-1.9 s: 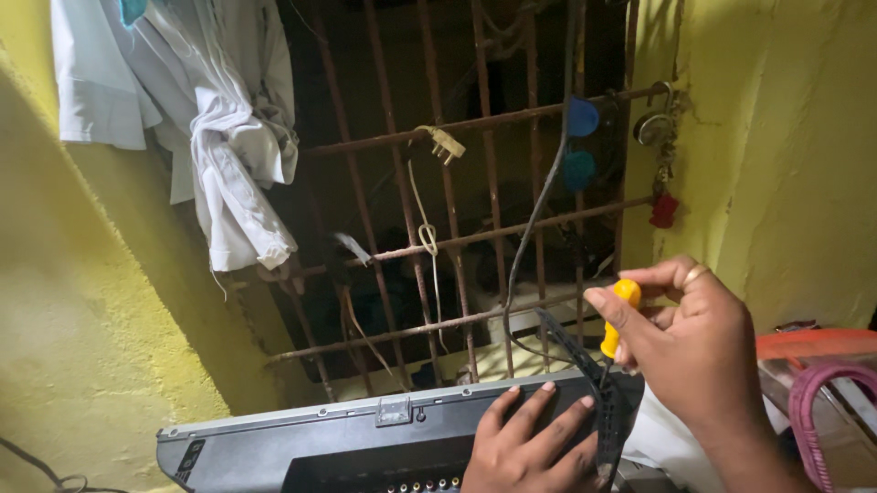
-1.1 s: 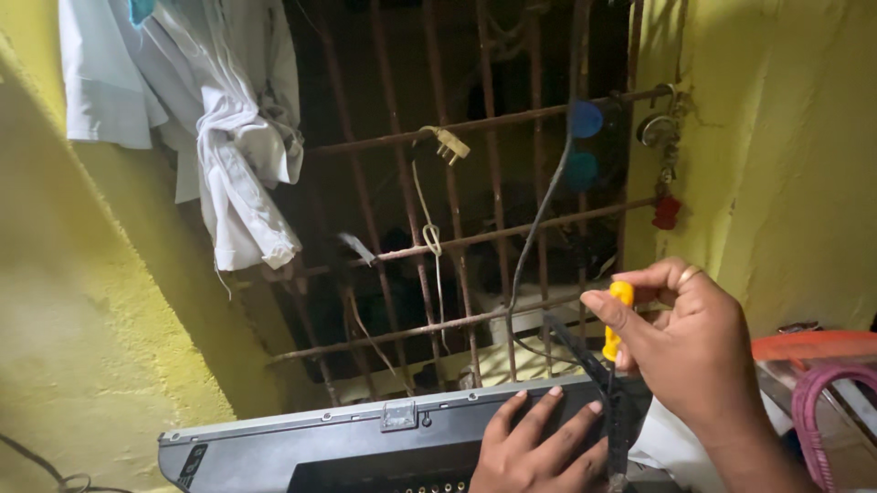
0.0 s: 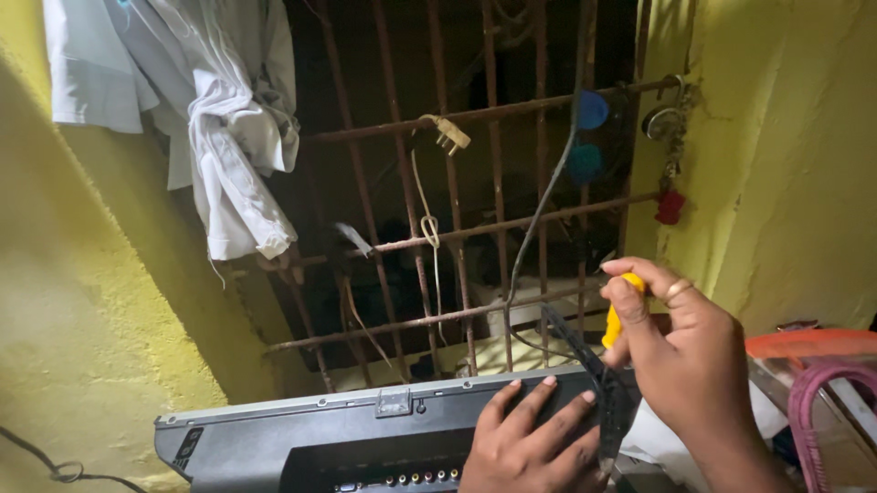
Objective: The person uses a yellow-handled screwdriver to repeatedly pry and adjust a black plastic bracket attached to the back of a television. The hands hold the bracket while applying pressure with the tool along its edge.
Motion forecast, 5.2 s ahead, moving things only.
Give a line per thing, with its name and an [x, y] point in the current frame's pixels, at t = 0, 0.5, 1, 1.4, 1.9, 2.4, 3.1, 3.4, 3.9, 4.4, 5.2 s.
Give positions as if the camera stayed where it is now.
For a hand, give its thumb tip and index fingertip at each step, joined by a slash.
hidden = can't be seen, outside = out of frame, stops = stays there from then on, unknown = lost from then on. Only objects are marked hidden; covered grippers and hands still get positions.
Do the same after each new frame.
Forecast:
left hand: [598, 467]/[598, 426] [588, 459]/[595, 428] [583, 451]/[591, 429] [581, 448]/[595, 430] [584, 450]/[594, 431] [582, 453]/[592, 430] [586, 452]/[591, 423] [590, 459]/[592, 425] [595, 460]/[594, 424] [592, 459]/[594, 425] [588, 458]/[596, 427]
right hand: [615, 295]/[614, 273] [601, 278]/[626, 272] [634, 279]/[612, 264] [600, 284]/[622, 272] [621, 283]/[606, 267] [619, 286]/[618, 265] [614, 284]/[622, 264] [620, 283]/[607, 265] [600, 283]/[606, 265] [615, 276]/[617, 255] [615, 287]/[610, 261]

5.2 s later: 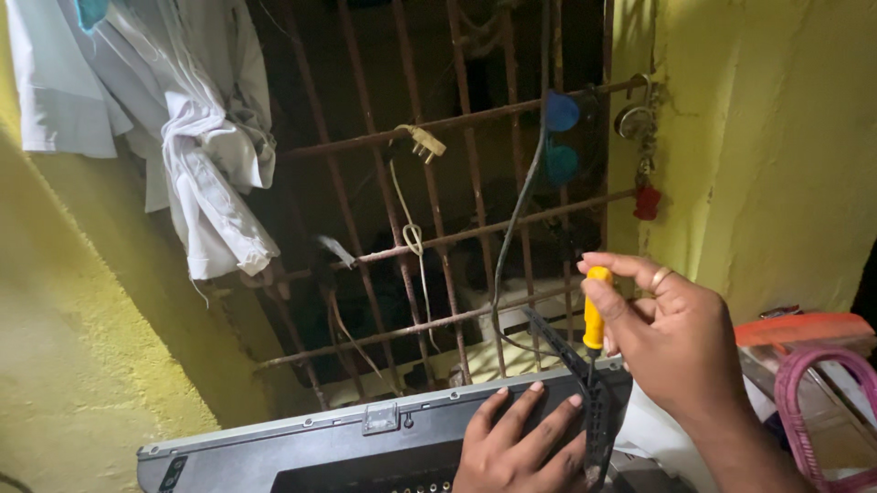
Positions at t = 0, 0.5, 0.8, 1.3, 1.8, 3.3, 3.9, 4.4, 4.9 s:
right hand: [593, 290]/[588, 265] [619, 279]/[600, 258] [591, 286]/[589, 263] [586, 289]/[591, 262] [581, 289]/[598, 274] [586, 276]/[608, 254] [588, 284]/[593, 266] [599, 280]/[588, 260] [582, 293]/[589, 267]

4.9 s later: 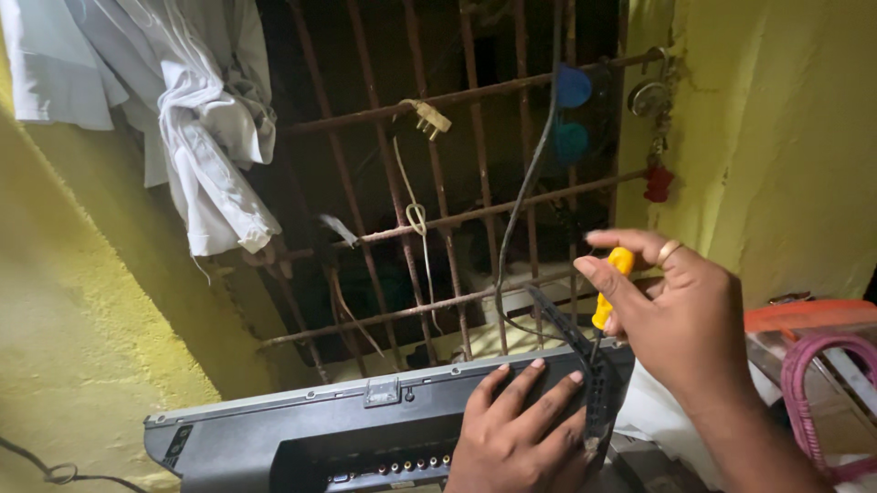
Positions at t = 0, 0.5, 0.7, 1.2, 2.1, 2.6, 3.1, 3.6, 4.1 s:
right hand: [590, 272]/[598, 246] [590, 266]/[599, 246] [580, 264]/[610, 251] [593, 258]/[586, 242] [593, 258]/[620, 246] [591, 264]/[589, 249] [613, 252]/[600, 230] [594, 262]/[609, 241] [601, 261]/[598, 242]

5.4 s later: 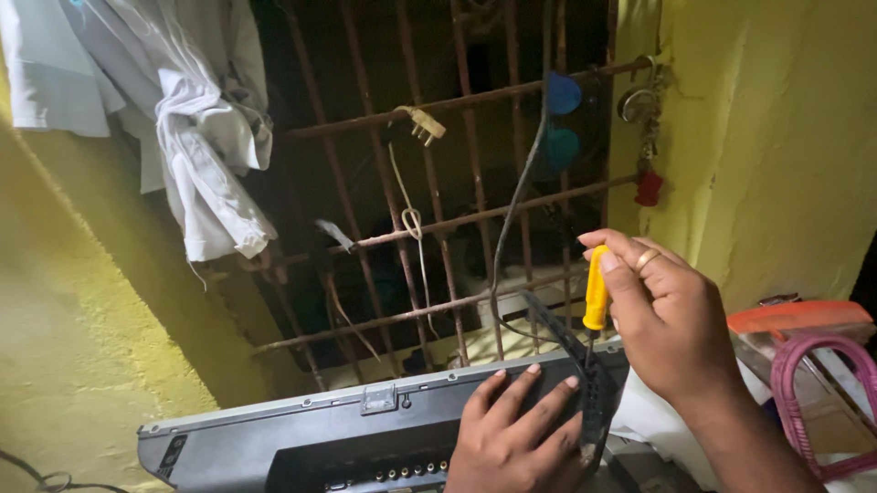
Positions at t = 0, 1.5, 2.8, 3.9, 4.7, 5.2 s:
right hand: [608, 259]/[587, 243] [593, 259]/[582, 242] [575, 275]/[597, 256] [589, 260]/[587, 246] [581, 262]/[572, 249] [575, 277]/[591, 242]

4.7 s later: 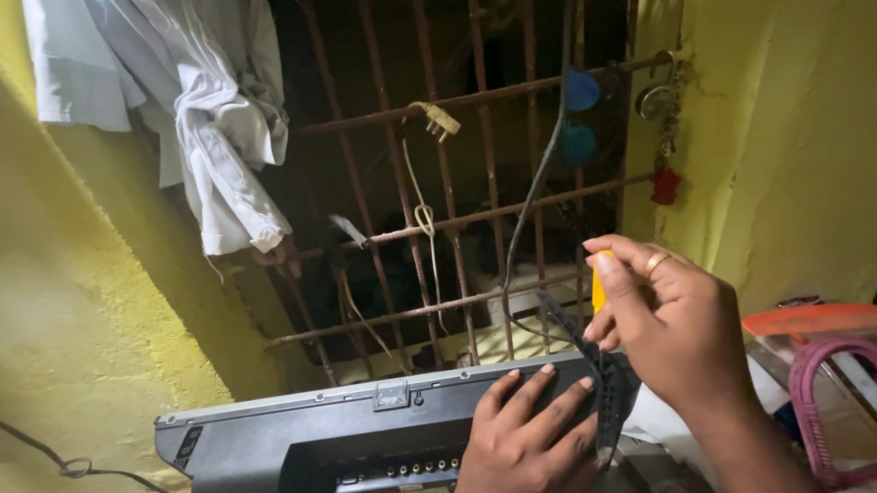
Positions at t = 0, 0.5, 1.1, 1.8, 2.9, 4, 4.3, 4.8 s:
right hand: [600, 265]/[589, 251] [592, 280]/[609, 244] [609, 265]/[631, 246] [601, 268]/[627, 252] [604, 272]/[608, 252] [624, 261]/[613, 243] [602, 272]/[617, 250] [627, 259]/[611, 252]

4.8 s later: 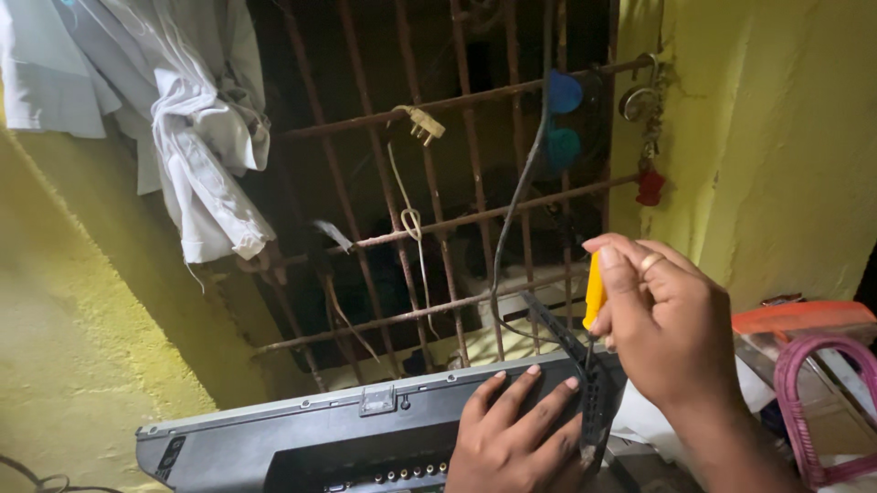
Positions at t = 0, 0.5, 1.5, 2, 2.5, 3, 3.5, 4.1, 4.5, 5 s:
yellow-handled screwdriver: [593, 305] [587, 311] [587, 311] [591, 301] [585, 305] [589, 306] [580, 304] [577, 302] [573, 307] [584, 299]
right hand: [606, 259]/[591, 252] [571, 271]/[591, 254] [571, 280]/[584, 244] [591, 261]/[598, 240] [584, 253]/[577, 238] [576, 257]/[600, 242] [579, 259]/[578, 241] [575, 255]/[570, 236] [556, 261]/[577, 247] [583, 251]/[582, 240]

